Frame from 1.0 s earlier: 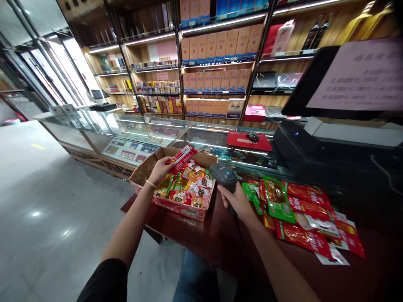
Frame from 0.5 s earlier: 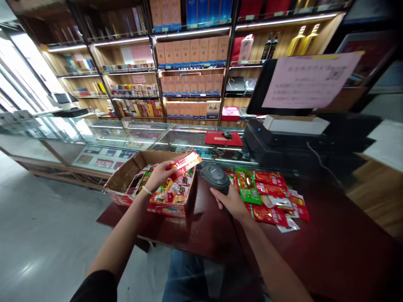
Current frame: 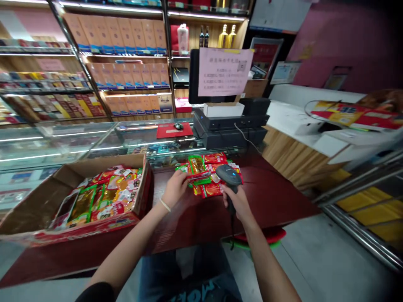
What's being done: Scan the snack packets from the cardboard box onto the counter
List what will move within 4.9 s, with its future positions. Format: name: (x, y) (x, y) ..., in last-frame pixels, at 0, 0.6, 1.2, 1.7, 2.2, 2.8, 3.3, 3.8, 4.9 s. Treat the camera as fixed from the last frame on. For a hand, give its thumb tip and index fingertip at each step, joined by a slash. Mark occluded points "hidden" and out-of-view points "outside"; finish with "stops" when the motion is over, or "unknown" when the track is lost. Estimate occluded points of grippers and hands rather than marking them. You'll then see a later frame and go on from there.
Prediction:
black handheld barcode scanner: (229, 176) (257, 184) (248, 179) (181, 173) (133, 171) (118, 173) (140, 169) (197, 178) (197, 191)
long red snack packet: (199, 177) (222, 192) stops
large green-edged snack packet: (83, 204) (83, 204) (83, 204) (83, 204) (84, 200) (85, 196) (101, 179) (166, 183) (175, 196)
left hand: (188, 180)/(192, 177) (216, 202)/(220, 193) (212, 196)/(214, 188) (138, 179)/(142, 172) (83, 187)/(84, 183) (99, 197)/(93, 200) (93, 174)/(98, 172) (162, 184)/(162, 176) (178, 195)/(176, 188)
right hand: (222, 185)/(227, 188) (250, 191)/(253, 193) (239, 186)/(242, 189) (176, 184)/(181, 189) (127, 182)/(136, 183) (113, 184)/(123, 181) (135, 179)/(142, 178) (191, 188)/(193, 188) (194, 202)/(199, 196)

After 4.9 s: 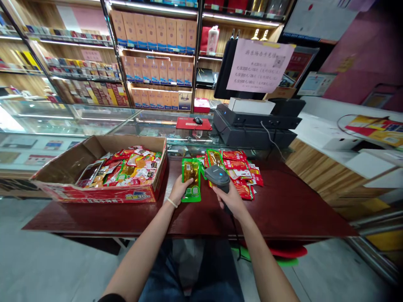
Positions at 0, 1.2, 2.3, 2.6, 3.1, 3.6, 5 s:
black handheld barcode scanner: (217, 177) (290, 188) (184, 156) (167, 146) (170, 139) (175, 138) (176, 139)
large green-edged snack packet: (191, 180) (245, 186) stops
small pink and white snack packet: hidden hidden hidden hidden (149, 157) (146, 145) (153, 139)
left hand: (195, 180)/(192, 174) (249, 200)/(249, 184) (140, 157)/(141, 151) (140, 157)/(141, 154) (149, 171)/(150, 165) (144, 147)/(142, 147) (153, 144)/(149, 141)
right hand: (213, 187)/(217, 183) (280, 194)/(284, 197) (178, 166)/(186, 168) (163, 157)/(169, 157) (166, 147)/(172, 148) (170, 147)/(174, 149) (173, 149)/(177, 150)

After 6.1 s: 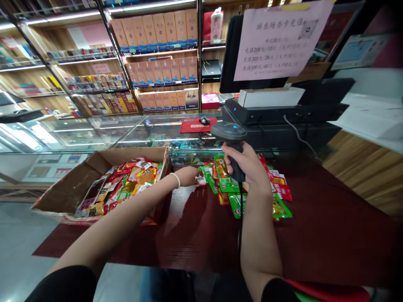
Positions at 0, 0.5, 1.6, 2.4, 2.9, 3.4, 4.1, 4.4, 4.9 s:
black handheld barcode scanner: (230, 136) (213, 136) (174, 153) (170, 159) (159, 172) (210, 141) (218, 138) (189, 149) (175, 157)
small pink and white snack packet: hidden hidden (149, 167) (125, 168) (126, 169) (162, 169) (209, 200) stops
left hand: (197, 180)/(202, 175) (161, 160)/(161, 158) (142, 165)/(140, 164) (125, 156)/(119, 160) (127, 157)/(123, 160) (158, 162)/(156, 160) (176, 154)/(178, 152) (146, 167)/(145, 167) (147, 189)/(139, 190)
right hand: (222, 147)/(226, 147) (202, 151)/(205, 150) (167, 166)/(173, 166) (165, 174)/(175, 174) (156, 190)/(162, 183) (202, 155)/(210, 157) (210, 154)/(215, 154) (183, 165)/(188, 163) (171, 173)/(177, 171)

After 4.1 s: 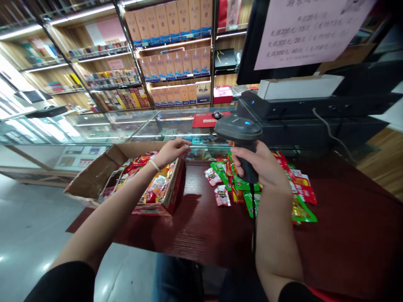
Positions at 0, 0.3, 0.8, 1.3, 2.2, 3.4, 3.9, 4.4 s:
black handheld barcode scanner: (240, 133) (206, 144) (192, 151) (196, 146) (219, 139) (197, 148) (185, 156) (197, 153)
small white and orange-pink snack packet: hidden hidden (162, 180) (156, 154) (172, 152) (222, 187) stops
small yellow and white snack packet: hidden hidden hidden (138, 198) (138, 198) (138, 198) (136, 198) (157, 164)
left hand: (191, 149)/(191, 147) (160, 161)/(159, 161) (160, 182)/(153, 182) (151, 154)/(147, 156) (168, 152)/(165, 151) (158, 166)/(158, 165) (141, 197)/(141, 192) (150, 158)/(148, 159)
right hand: (231, 149)/(234, 150) (201, 160)/(204, 159) (187, 168)/(192, 166) (191, 163)/(199, 165) (214, 153)/(222, 154) (192, 164)/(198, 163) (181, 172)/(187, 172) (191, 169)/(197, 168)

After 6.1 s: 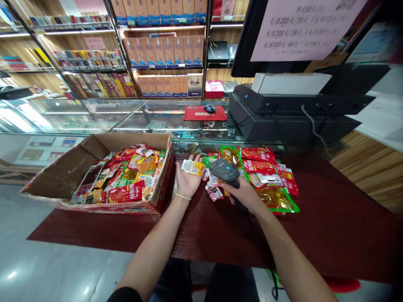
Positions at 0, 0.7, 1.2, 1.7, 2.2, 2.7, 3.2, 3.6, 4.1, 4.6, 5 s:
black handheld barcode scanner: (225, 171) (231, 170) (239, 165) (224, 167) (216, 176) (235, 178) (278, 164) (252, 158) stops
small yellow and white snack packet: (192, 168) (195, 156) (202, 173) stops
orange snack packet: (147, 165) (147, 165) (147, 165) (147, 165) (146, 165) (142, 137) (213, 150) (208, 162) (211, 168) (208, 168) (203, 172)
left hand: (179, 160)/(193, 154) (198, 162)/(196, 154) (205, 164)/(206, 157) (142, 161)/(141, 158) (143, 172)/(142, 167) (130, 131)/(132, 131) (207, 157)/(194, 147) (205, 168)/(196, 160) (210, 172)/(205, 166) (203, 167)/(203, 162) (203, 167)/(205, 165)
right hand: (221, 184)/(225, 184) (226, 181)/(232, 182) (232, 176)/(237, 181) (216, 181)/(222, 188) (207, 192)/(212, 194) (225, 194)/(231, 200) (266, 178)/(266, 183) (246, 167)/(248, 175) (248, 170)/(247, 174) stops

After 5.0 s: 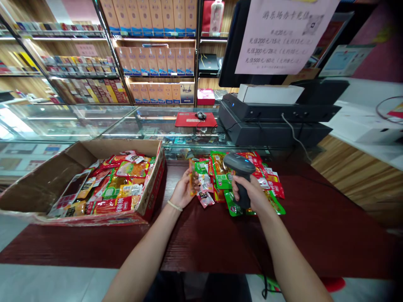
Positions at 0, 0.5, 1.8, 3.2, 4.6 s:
black handheld barcode scanner: (239, 165) (230, 173) (310, 157) (204, 168) (253, 204)
orange snack packet: (192, 178) (184, 171) (244, 164) stops
red-edged orange snack packet: (133, 169) (133, 169) (133, 169) (132, 167) (215, 186)
left hand: (193, 173)/(195, 170) (177, 167)/(186, 163) (239, 162)/(241, 150) (131, 183)/(139, 165) (214, 195)/(210, 187)
right hand: (234, 176)/(234, 178) (226, 186)/(228, 185) (298, 165)/(297, 173) (195, 180)/(199, 181) (247, 217)/(252, 205)

